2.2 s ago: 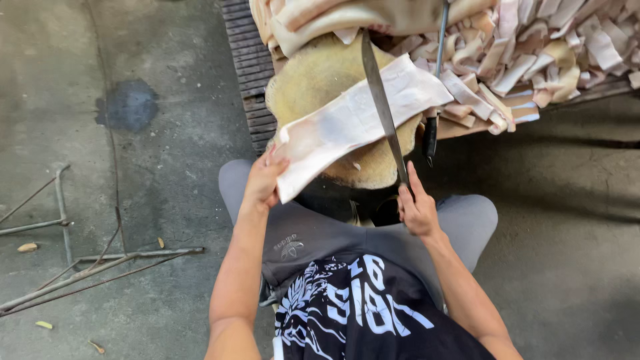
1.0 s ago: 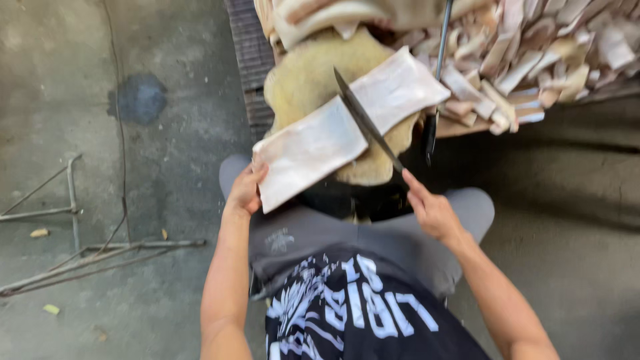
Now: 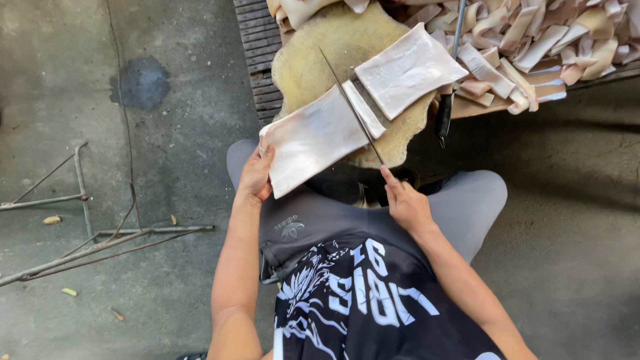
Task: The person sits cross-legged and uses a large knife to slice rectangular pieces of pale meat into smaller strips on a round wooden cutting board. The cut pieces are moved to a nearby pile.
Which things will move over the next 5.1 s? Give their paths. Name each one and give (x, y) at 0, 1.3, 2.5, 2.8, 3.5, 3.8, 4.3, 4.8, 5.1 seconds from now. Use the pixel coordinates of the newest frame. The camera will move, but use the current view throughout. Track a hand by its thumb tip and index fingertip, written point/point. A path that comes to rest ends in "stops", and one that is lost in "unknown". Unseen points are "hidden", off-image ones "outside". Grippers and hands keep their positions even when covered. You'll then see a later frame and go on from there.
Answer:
large knife: (358, 120) (357, 119) (433, 84) (360, 111) (378, 100) (359, 108) (352, 102) (403, 92) (354, 113)
long slab of pale meat: (315, 142) (318, 137) (338, 127) (340, 123) (340, 121) (332, 118) (345, 122) stops
left hand: (272, 147)/(278, 138) (283, 141)/(289, 133) (314, 128)/(318, 120) (315, 123)/(321, 115) (314, 122)/(319, 118) (312, 115)/(315, 109) (326, 123)/(326, 121) (313, 122)/(314, 126) (313, 130)/(313, 129)
right hand: (387, 192)/(384, 168) (382, 187)/(381, 163) (430, 190)/(446, 161) (379, 183)/(381, 158) (392, 187)/(398, 167) (389, 181)/(390, 157) (379, 188)/(378, 166) (408, 194)/(424, 171) (373, 183)/(374, 158)

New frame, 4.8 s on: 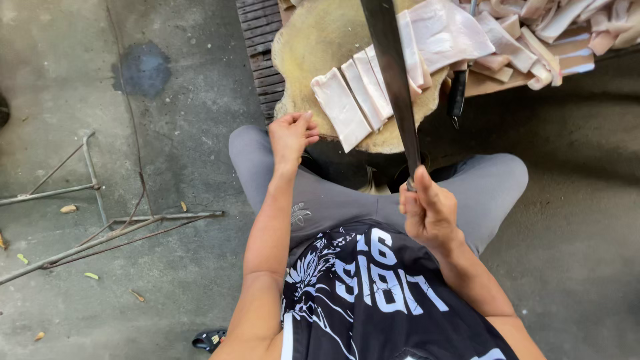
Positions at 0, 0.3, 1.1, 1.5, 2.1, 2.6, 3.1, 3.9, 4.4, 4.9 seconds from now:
large knife: (396, 80) (350, 101) (486, 86) (513, 86) (519, 90) (505, 95) (454, 89) (416, 76) (394, 94) (389, 95)
long slab of pale meat: (342, 108) (342, 108) (395, 101) (375, 109) outside hidden hidden hidden hidden hidden
squarish piece of pale meat: (448, 33) (448, 33) (448, 33) (448, 33) (448, 33) (443, 55) (363, 114) (349, 112) (342, 108) (348, 108)
left hand: (309, 112)/(310, 116) (309, 121)/(310, 119) (363, 113)/(444, 95) (359, 114)/(382, 100) outside (406, 61)/(395, 46) (324, 109)/(329, 104) (308, 113)/(308, 97) (305, 110)/(304, 96) (310, 108)/(308, 92)
right hand: (406, 187)/(420, 165) (373, 173)/(373, 147) (466, 163)/(481, 138) (481, 165)/(494, 143) (486, 159)/(497, 139) (477, 165)/(490, 144) (444, 176)/(461, 146) (420, 179)/(426, 157) (410, 165)/(413, 138) (411, 168)/(414, 142)

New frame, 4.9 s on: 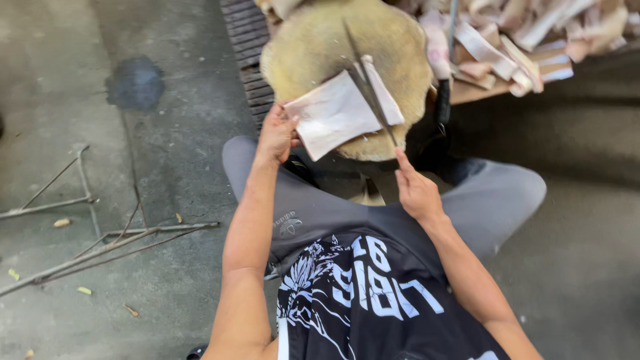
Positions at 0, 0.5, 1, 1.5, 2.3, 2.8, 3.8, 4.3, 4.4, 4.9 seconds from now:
large knife: (373, 100) (360, 90) (396, 80) (378, 92) (348, 99) (375, 90) (517, 94) (537, 92) (540, 94) (499, 92)
squarish piece of pale meat: (335, 114) (334, 107) (322, 103) (345, 115) (341, 107) (341, 107) (395, 85) (376, 108) (394, 74) hidden
left hand: (299, 115)/(296, 100) (298, 112)/(295, 98) (302, 116)/(291, 109) (328, 140)/(327, 144) (327, 137)/(329, 141) (325, 140)/(327, 143) (384, 120)/(433, 95) (377, 114)/(376, 104) (413, 79)/(410, 66) outside
right hand: (399, 171)/(399, 146) (392, 174)/(391, 152) (403, 160)/(410, 132) (398, 198)/(407, 180) (382, 186)/(380, 162) (407, 194)/(411, 165) (485, 170)/(505, 148) (502, 166)/(515, 146) (504, 166)/(517, 146) (476, 172)/(492, 144)

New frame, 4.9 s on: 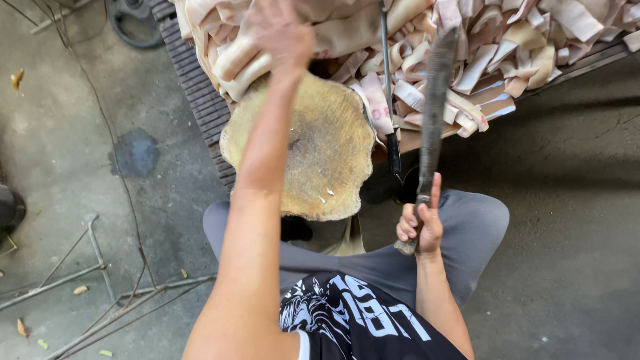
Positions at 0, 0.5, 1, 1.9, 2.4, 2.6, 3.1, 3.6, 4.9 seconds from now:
large knife: (432, 130) (360, 151) (407, 177) (411, 118) (336, 158) (353, 131) (358, 167) (327, 154) (319, 183)
long slab of pale meat: hidden (293, 30) (337, 158) (334, 146) (325, 158) (327, 160) (319, 156) (316, 152) (320, 162)
left hand: (303, 28)/(284, 2) (251, 36)/(252, 23) (270, 207)/(272, 183) (272, 176)/(271, 167) (251, 193)/(254, 183) (249, 196)/(254, 186) (243, 195)/(251, 186) (241, 194)/(247, 183) (243, 200)/(245, 188)
right hand: (425, 207)/(438, 177) (372, 212)/(379, 180) (402, 212)/(413, 183) (403, 164)/(418, 132) (358, 207)/(370, 182) (368, 173)/(368, 175) (373, 256)/(379, 237) (362, 222)/(361, 195) (347, 232)/(343, 210)

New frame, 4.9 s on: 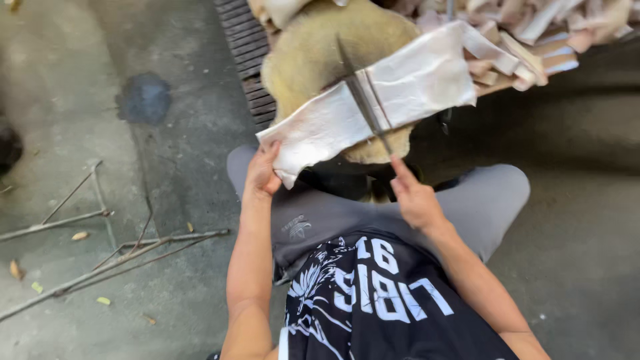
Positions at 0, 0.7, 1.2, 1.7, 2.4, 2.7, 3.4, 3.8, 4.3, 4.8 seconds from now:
large knife: (369, 115) (360, 110) (351, 97) (377, 79) (357, 115) (384, 93) (367, 90) (341, 105) (344, 100) (378, 93)
long slab of pale meat: (360, 102) (333, 123) (321, 118) (321, 113) (301, 110) (317, 97) (324, 103) (330, 111) (331, 107) (331, 105)
left hand: (276, 138)/(277, 126) (287, 133)/(289, 121) (294, 129)/(296, 118) (294, 113)/(298, 105) (277, 108)/(282, 99) (298, 107)/(298, 99) (304, 119)/(303, 120) (316, 130)/(313, 131) (316, 134)/(312, 132) (324, 129)/(319, 125)
right hand: (394, 170)/(395, 145) (388, 170)/(386, 145) (388, 180)/(388, 157) (402, 176)/(408, 147) (391, 180)/(391, 152) (402, 145)/(405, 117) (391, 175)/(394, 144) (375, 173)/(373, 146) (382, 173)/(379, 149) (396, 188)/(400, 167)

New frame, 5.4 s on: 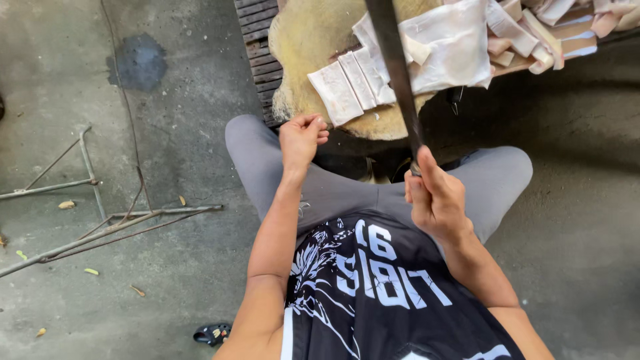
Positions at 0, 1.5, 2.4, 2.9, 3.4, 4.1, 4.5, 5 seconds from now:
large knife: (398, 75) (508, 78) (529, 82) (507, 78) (430, 75) (414, 72) (403, 55) (395, 58)
long slab of pale meat: (347, 88) (382, 95) hidden hidden hidden hidden hidden hidden
squarish piece of pale meat: (447, 46) (447, 46) (447, 46) (447, 57) (366, 85) (368, 93) (350, 78) (343, 85)
left hand: (319, 114)/(321, 112) (362, 93)/(373, 79) outside (444, 61)/(419, 52) (322, 93)/(311, 90) (327, 103)/(313, 94) (303, 88)/(302, 74) (299, 97)/(299, 86)
right hand: (411, 175)/(422, 149) (495, 149)/(496, 123) (502, 149)/(503, 128) (487, 147)/(491, 121) (423, 150)/(433, 122) (414, 137)/(420, 113) (428, 149)/(435, 121) (424, 158)/(432, 124)

